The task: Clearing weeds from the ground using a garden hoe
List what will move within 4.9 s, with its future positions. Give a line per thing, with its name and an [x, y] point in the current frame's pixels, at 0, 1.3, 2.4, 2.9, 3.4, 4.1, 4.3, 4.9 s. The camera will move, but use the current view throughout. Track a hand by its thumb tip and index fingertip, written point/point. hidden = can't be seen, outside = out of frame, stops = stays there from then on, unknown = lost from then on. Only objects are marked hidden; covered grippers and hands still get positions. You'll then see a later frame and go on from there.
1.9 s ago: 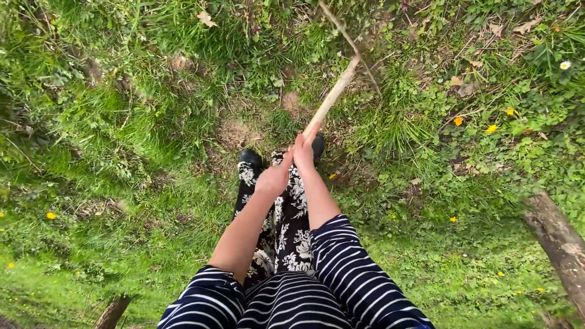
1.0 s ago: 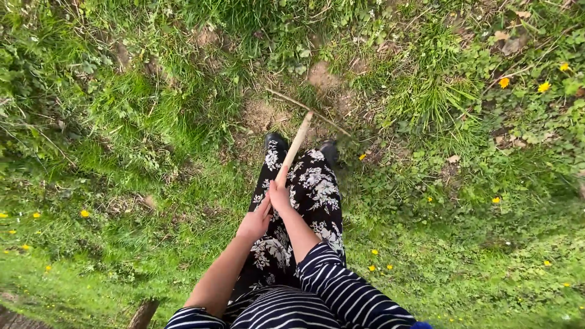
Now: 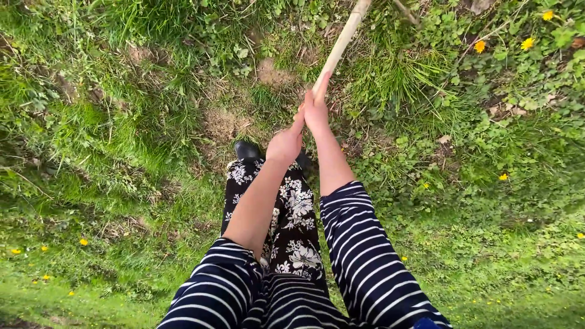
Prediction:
wooden-handled garden rake (hoe): [339, 49] [322, 136] [336, 114] [276, 167] [261, 133] [202, 60] [202, 83] [209, 166]
left hand: [300, 136]/[303, 110] [273, 214]/[279, 193] [294, 187]/[299, 165] [248, 238]/[251, 216] [237, 220]/[238, 198] [206, 155]/[198, 131] [203, 180]/[198, 156] [199, 240]/[201, 217]
right hand: [308, 92]/[327, 75] [279, 177]/[290, 169] [305, 145]/[317, 138] [252, 205]/[271, 189] [226, 185]/[246, 167] [186, 113]/[202, 92] [185, 142]/[200, 121] [183, 207]/[203, 187]

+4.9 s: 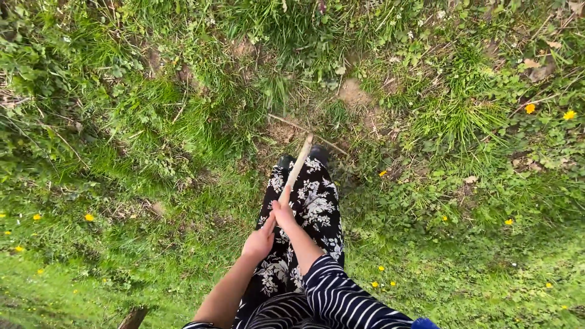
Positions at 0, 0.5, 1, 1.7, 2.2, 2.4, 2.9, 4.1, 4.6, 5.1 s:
wooden-handled garden rake (hoe): [297, 167] [331, 74] [272, 13] [245, 72] [226, 143] [221, 163] [300, 101] [295, 131] [298, 178] [364, 126]
left hand: [274, 235]/[276, 214] [294, 180]/[296, 157] [258, 117]/[255, 91] [222, 170]/[221, 146] [201, 226]/[203, 206] [196, 246]/[198, 225] [255, 182]/[260, 162] [263, 210]/[264, 190] [267, 243]/[270, 224] [317, 187]/[322, 170]
right hand: [271, 202]/[288, 186] [291, 140]/[314, 116] [246, 67]/[264, 40] [208, 129]/[230, 104] [191, 191]/[213, 171] [185, 211]/[208, 188] [251, 142]/[280, 128] [264, 179]/[282, 159] [270, 215]/[290, 198] [328, 160]/[349, 146]

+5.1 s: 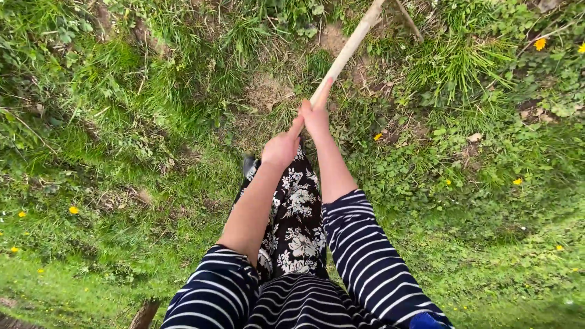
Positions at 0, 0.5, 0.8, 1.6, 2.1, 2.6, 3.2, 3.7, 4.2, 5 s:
wooden-handled garden rake (hoe): [345, 55] [327, 74] [312, 99] [268, 163] [326, 149] [395, 106] [346, 146] [301, 184] [285, 186] [301, 125]
left hand: [298, 139]/[302, 119] [288, 159]/[291, 136] [275, 176]/[278, 155] [242, 223]/[244, 202] [278, 213]/[284, 193] [345, 160]/[354, 139] [306, 208]/[311, 188] [273, 241]/[277, 219] [249, 243]/[256, 223] [269, 193]/[271, 173]
right hand: [304, 101]/[328, 81] [291, 123]/[313, 103] [276, 143]/[299, 124] [240, 198]/[260, 178] [282, 181]/[286, 179] [361, 130]/[386, 117] [308, 176]/[329, 164] [275, 211]/[294, 196] [254, 215]/[276, 200] [269, 164]/[289, 146]

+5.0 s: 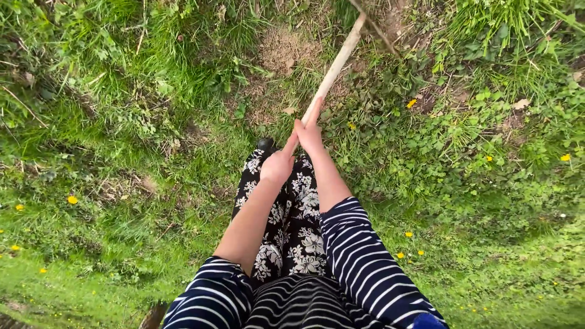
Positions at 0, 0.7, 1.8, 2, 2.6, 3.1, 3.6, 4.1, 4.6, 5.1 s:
wooden-handled garden rake (hoe): [334, 70] [303, 139] [302, 54] [288, 52] [244, 128] [224, 164] [211, 38] [176, 27] [182, 109] [190, 169]
left hand: [295, 159]/[297, 133] [277, 215]/[278, 190] [264, 133]/[269, 106] [254, 131]/[257, 105] [207, 202]/[212, 179] [184, 239]/[189, 217] [190, 140]/[189, 117] [173, 137]/[169, 111] [167, 195]/[167, 172] [164, 249]/[167, 227]
right hand: [295, 121]/[319, 98] [275, 183]/[293, 160] [269, 93]/[295, 69] [257, 92]/[280, 65] [206, 168]/[219, 158] [184, 208]/[211, 186] [179, 102]/[200, 73] [151, 98]/[168, 63] [156, 161]/[175, 134] [156, 217]/[180, 189]

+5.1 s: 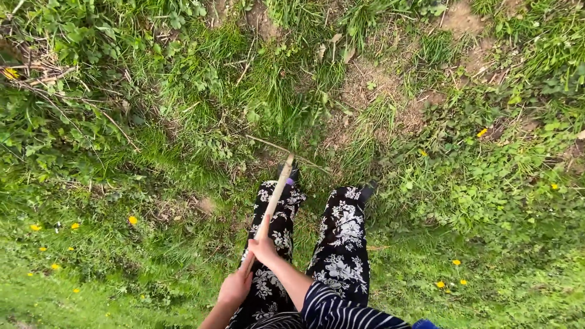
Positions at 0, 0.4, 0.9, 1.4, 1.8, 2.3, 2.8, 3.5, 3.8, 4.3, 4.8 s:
wooden-handled garden rake (hoe): [276, 195] [332, 140] [382, 82] [338, 155] [337, 184] [444, 112] [423, 135] [401, 198] [482, 144] [475, 148] [385, 204]
left hand: [251, 275]/[251, 252] [282, 221]/[290, 202] [342, 150]/[350, 126] [306, 227]/[311, 204] [300, 253]/[305, 227] [393, 185]/[400, 162] [389, 206]/[391, 183] [378, 271]/[379, 243] [422, 211]/[431, 189] [425, 209]/[435, 186] [351, 257]/[360, 237]
right hand: [250, 242]/[271, 214] [301, 172]/[323, 159] [361, 101]/[384, 86] [316, 185]/[330, 171] [315, 212]/[336, 195] [410, 144]/[433, 127] [400, 165]/[415, 147] [384, 227]/[396, 207] [445, 175]/[467, 160] [441, 173]/[462, 158] [363, 223]/[373, 214]

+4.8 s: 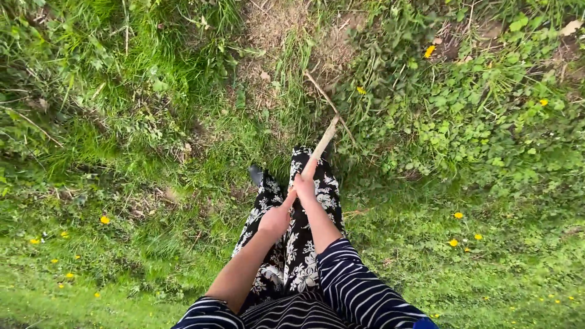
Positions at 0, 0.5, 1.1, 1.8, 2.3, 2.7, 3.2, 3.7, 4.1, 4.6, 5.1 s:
wooden-handled garden rake (hoe): [319, 150] [305, 164] [293, 73] [263, 160] [256, 199] [233, 111] [202, 99] [219, 160] [241, 201] [284, 122] [297, 128]
left hand: [287, 214]/[296, 191] [272, 231]/[278, 207] [280, 136]/[280, 112] [255, 217]/[253, 199] [246, 253]/[247, 236] [227, 185]/[225, 162] [215, 168]/[210, 145] [226, 222]/[222, 205] [243, 260]/[242, 242] [272, 193]/[270, 174] [281, 193]/[279, 174]
right hand: [294, 174]/[311, 165] [281, 196]/[300, 177] [280, 100]/[293, 84] [247, 192]/[259, 176] [243, 226]/[248, 217] [222, 151]/[235, 133] [194, 133]/[203, 115] [207, 195]/[215, 178] [218, 235]/[228, 228] [267, 162]/[280, 147] [280, 161]/[291, 147]

